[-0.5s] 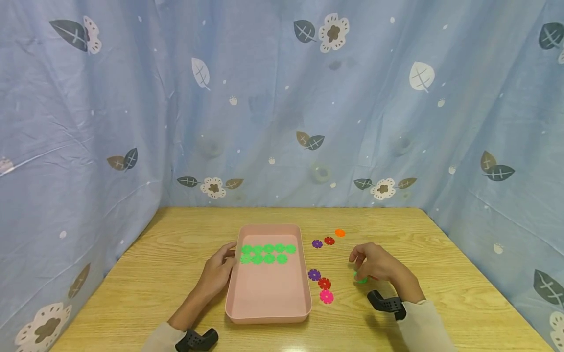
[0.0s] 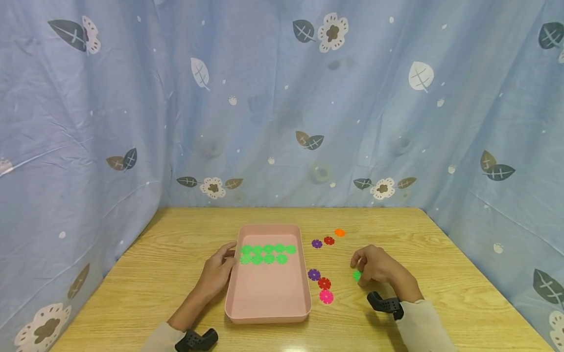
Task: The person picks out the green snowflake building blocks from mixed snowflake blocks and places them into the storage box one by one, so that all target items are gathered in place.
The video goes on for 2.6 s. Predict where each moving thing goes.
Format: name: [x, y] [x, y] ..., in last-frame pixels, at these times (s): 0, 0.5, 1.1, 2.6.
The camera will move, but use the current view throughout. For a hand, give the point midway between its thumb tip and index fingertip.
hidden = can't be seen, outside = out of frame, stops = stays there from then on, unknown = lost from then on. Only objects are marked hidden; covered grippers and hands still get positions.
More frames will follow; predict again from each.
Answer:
green snowflake block: [358, 276] [358, 275] [353, 259] [292, 256]
right hand: [360, 279] [362, 281] [352, 256] [293, 254]

